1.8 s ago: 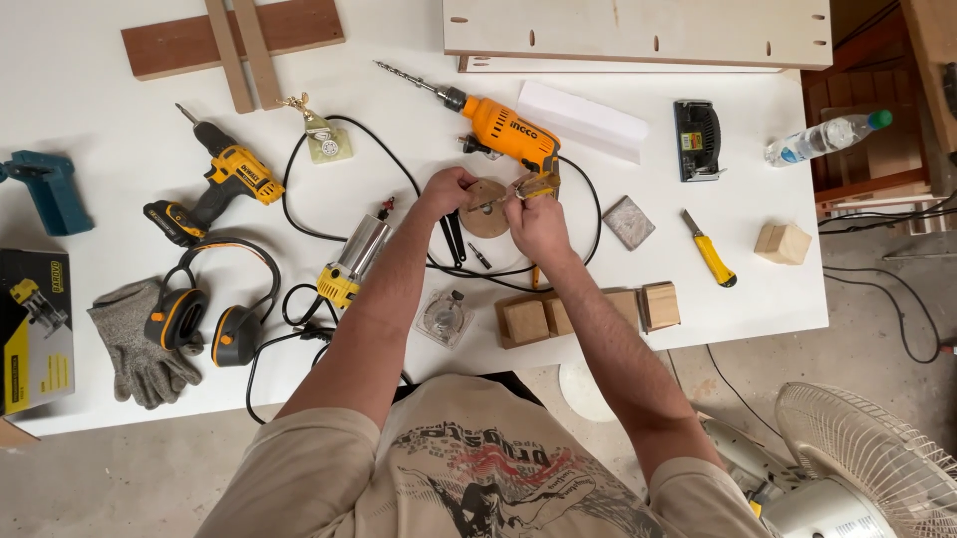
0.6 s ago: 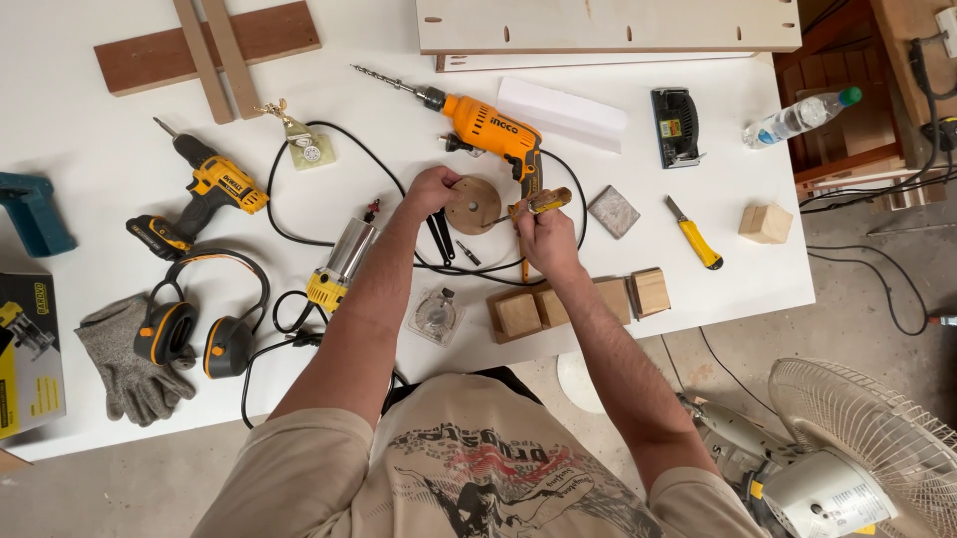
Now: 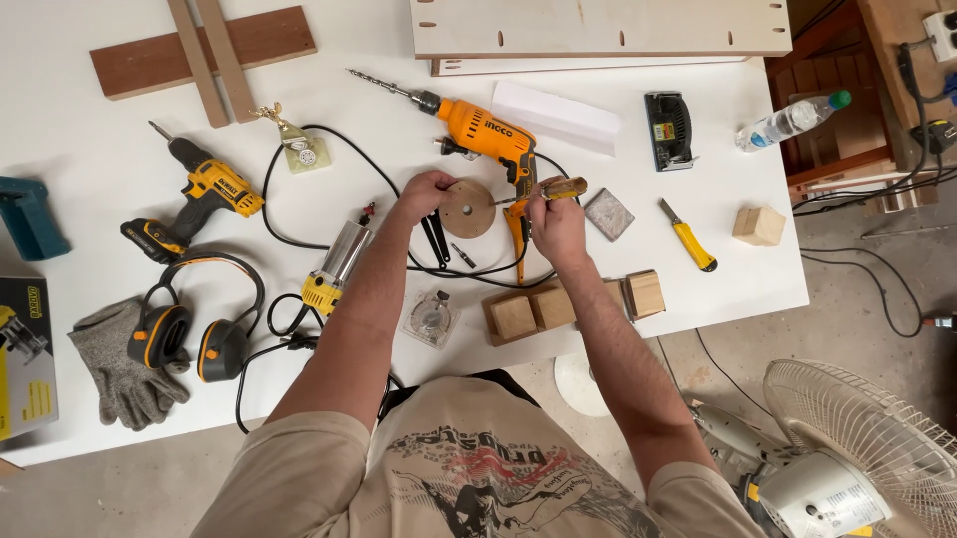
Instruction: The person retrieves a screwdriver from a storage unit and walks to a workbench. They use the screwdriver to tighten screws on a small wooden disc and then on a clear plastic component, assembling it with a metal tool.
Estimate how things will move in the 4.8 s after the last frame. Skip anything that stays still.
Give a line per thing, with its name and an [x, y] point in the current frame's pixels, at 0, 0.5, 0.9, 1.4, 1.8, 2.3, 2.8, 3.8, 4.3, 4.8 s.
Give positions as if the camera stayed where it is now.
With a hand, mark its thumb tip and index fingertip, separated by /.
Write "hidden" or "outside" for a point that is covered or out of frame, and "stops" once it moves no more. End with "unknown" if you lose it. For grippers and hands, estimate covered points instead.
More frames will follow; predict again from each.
yellow-handled screwdriver: [541, 193] [537, 190] [542, 197] [548, 203] [583, 210] [631, 248] [625, 267] [343, 354] [182, 388] [109, 439]
round wooden disc: [467, 209] [467, 209] [465, 208] [466, 209] [471, 201] [411, 161] [414, 161] [411, 168] stops
black and yellow cardboard tool box: [24, 359] [24, 359] [24, 359] [24, 359] [24, 359] [24, 359] [24, 359] [24, 359] outside outside
left hand: [458, 197]/[456, 182] [460, 198]/[456, 184] [457, 193]/[454, 181] [459, 192]/[455, 181] [461, 187]/[457, 173] [390, 164]/[395, 156] [387, 162]/[386, 164] [65, 404]/[37, 388] [82, 374]/[44, 378] [31, 357]/[36, 351]
right hand: [534, 191]/[528, 215] [522, 192]/[521, 212] [529, 199]/[528, 197] [537, 203]/[536, 200] [579, 201]/[564, 217] [631, 239]/[616, 244] [627, 257]/[610, 265] [336, 350]/[336, 362] [169, 383]/[180, 394] [105, 430]/[110, 458]

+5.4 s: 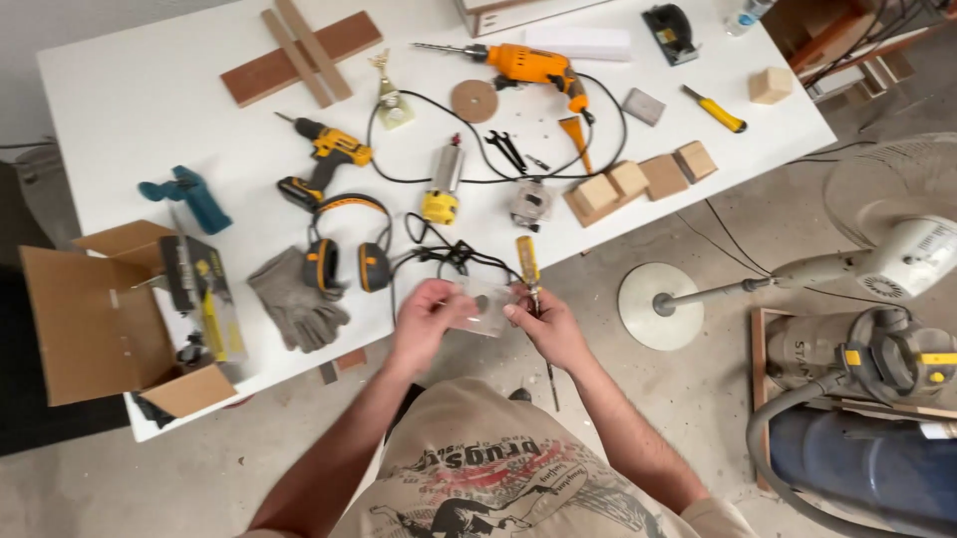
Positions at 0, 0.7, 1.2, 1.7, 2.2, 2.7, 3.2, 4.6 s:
yellow-handled screwdriver: [534, 296] [585, 243] [565, 201] [560, 193] [553, 191] [558, 188] [613, 185] [721, 93]
clear plastic base plate: [481, 309] [562, 264] [537, 199] stops
left hand: [456, 297]/[452, 290] [572, 258]/[575, 256] [532, 200]/[515, 201] [522, 196]/[507, 188] [512, 216]/[530, 176] [513, 221]/[527, 181] [530, 144]/[528, 141] [543, 173]/[543, 160]
right hand: [503, 303]/[513, 305] [560, 249]/[561, 251] [550, 210]/[554, 214] [541, 205]/[552, 210] [540, 202]/[551, 192] [542, 198]/[547, 189] [598, 189]/[596, 198] [706, 97]/[703, 95]

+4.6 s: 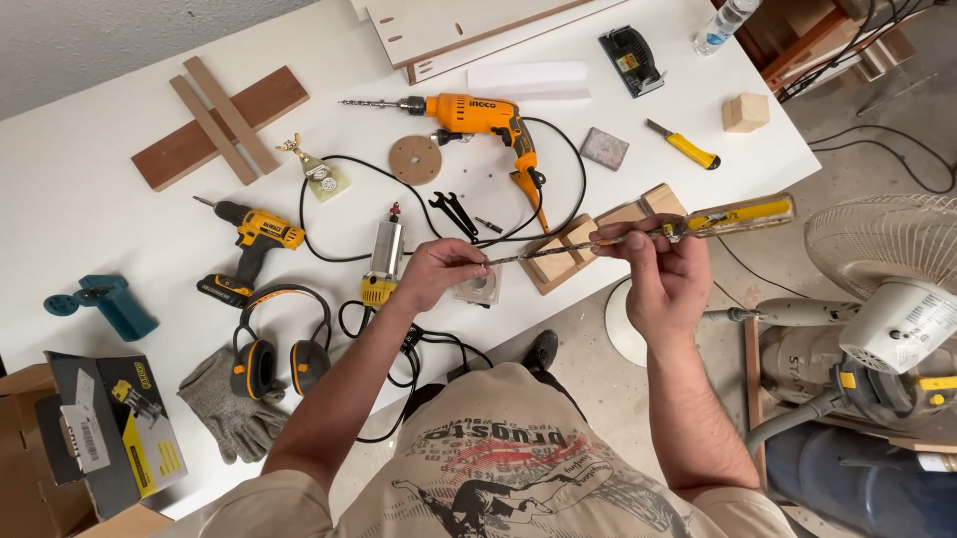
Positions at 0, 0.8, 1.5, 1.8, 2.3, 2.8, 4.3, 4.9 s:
yellow-handled screwdriver: [658, 232] [607, 231] [523, 237] [523, 236] [526, 233] [530, 230] [528, 228] [522, 236]
left hand: [483, 274]/[482, 260] [501, 280]/[504, 265] [496, 270]/[501, 256] [497, 277]/[501, 259] [488, 313]/[497, 265] [482, 309]/[498, 264] [485, 309]/[488, 264] [476, 308]/[485, 267]
right hand: [640, 236]/[639, 231] [578, 242]/[584, 233] [516, 242]/[530, 238] [515, 243]/[531, 243] [519, 239]/[535, 239] [513, 235]/[525, 237] [519, 226]/[539, 202] [537, 229]/[529, 226]

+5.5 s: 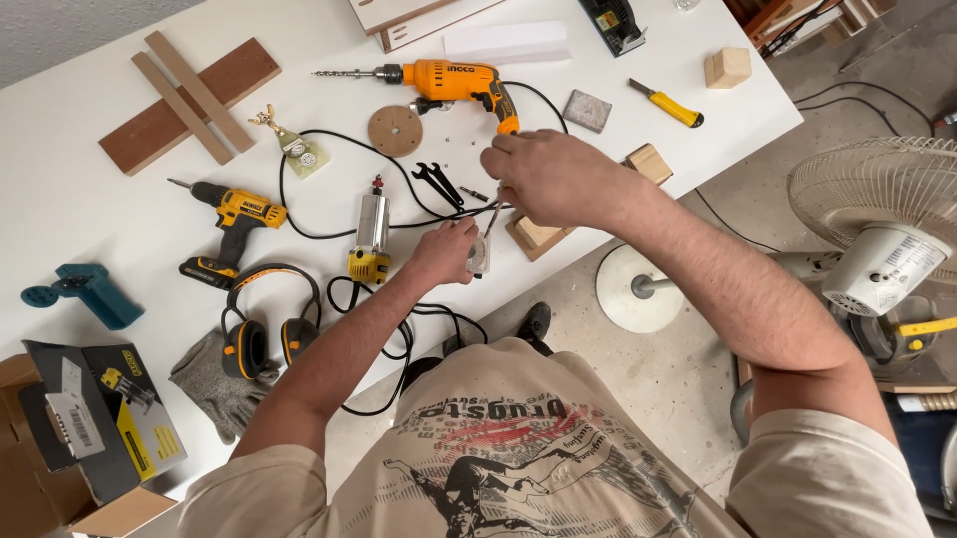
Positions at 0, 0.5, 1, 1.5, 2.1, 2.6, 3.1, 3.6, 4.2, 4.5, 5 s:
yellow-handled screwdriver: [498, 206] [506, 198] [507, 202] [515, 176] [512, 175] [499, 186] [506, 174] stops
left hand: [465, 278]/[472, 236] [465, 277]/[472, 236] [467, 277]/[473, 237] [471, 271]/[473, 230] [472, 269]/[474, 222] [491, 221]/[491, 218] [470, 270]/[471, 228] [466, 266]/[472, 230] stops
right hand: [500, 199]/[503, 176] [510, 177]/[527, 162] [514, 194]/[529, 182] [502, 181]/[503, 157] [511, 170]/[515, 130] [482, 204]/[497, 179] [489, 196]/[493, 195] [496, 198]/[492, 192] [490, 198]/[489, 201] [489, 197]/[500, 199] [488, 200]/[498, 209]

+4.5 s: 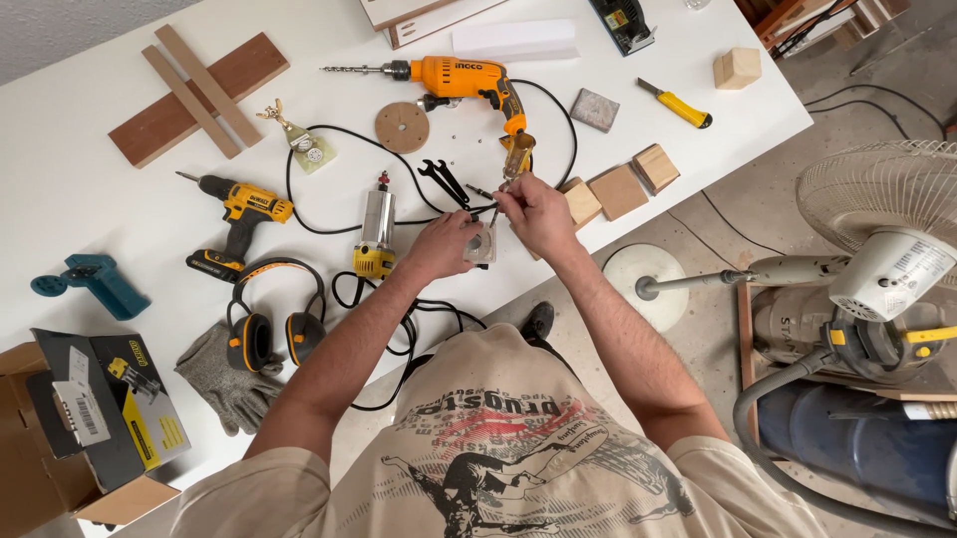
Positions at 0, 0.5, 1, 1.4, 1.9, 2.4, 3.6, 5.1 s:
yellow-handled screwdriver: [513, 170] [516, 174] [515, 176] [517, 173] [516, 172] [518, 174] [521, 179] [531, 221]
left hand: [469, 264]/[479, 230] [470, 266]/[480, 231] [487, 240]/[484, 212] [503, 216]/[508, 209] [503, 220]/[498, 217] [503, 220]/[499, 217] [490, 230]/[488, 228] [489, 272]/[487, 261]
right hand: [500, 195]/[511, 197] [499, 198]/[509, 207] [492, 201]/[507, 208] [498, 192]/[515, 190] [496, 194]/[503, 194] [497, 193]/[511, 201] [507, 205]/[509, 199] [513, 243]/[520, 246]

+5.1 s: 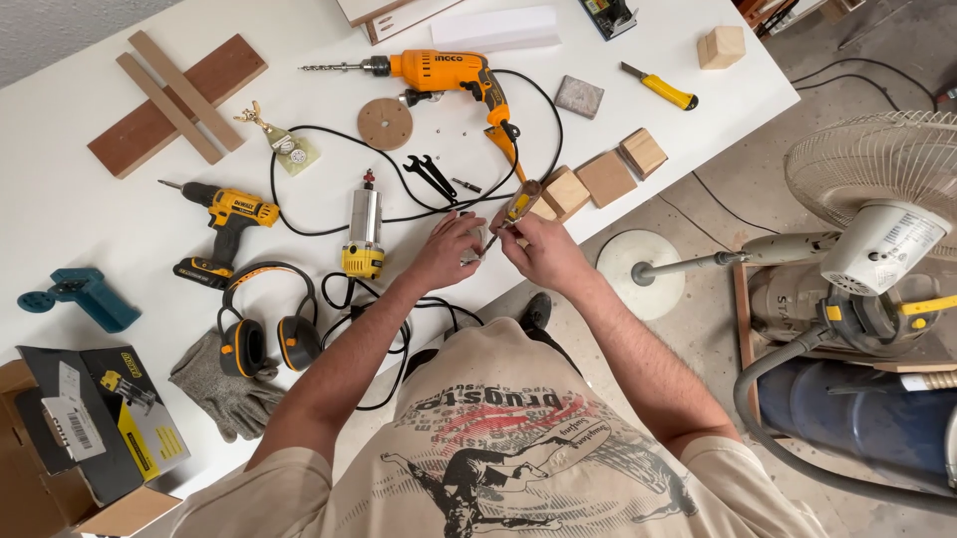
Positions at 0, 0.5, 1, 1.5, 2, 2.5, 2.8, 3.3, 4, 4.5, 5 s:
yellow-handled screwdriver: [514, 211] [509, 227] [504, 227] [498, 220] [504, 214] [498, 235] [494, 239] [488, 247] [488, 250] [511, 245] [478, 248]
right hand: [498, 234]/[505, 237] [494, 241]/[502, 248] [492, 242]/[499, 247] [486, 237]/[495, 244] [489, 230]/[509, 238] [509, 221]/[515, 215] [515, 220]/[518, 216] [500, 242]/[510, 232] [502, 244]/[511, 236] [497, 268]/[511, 258] [478, 235]/[506, 271]

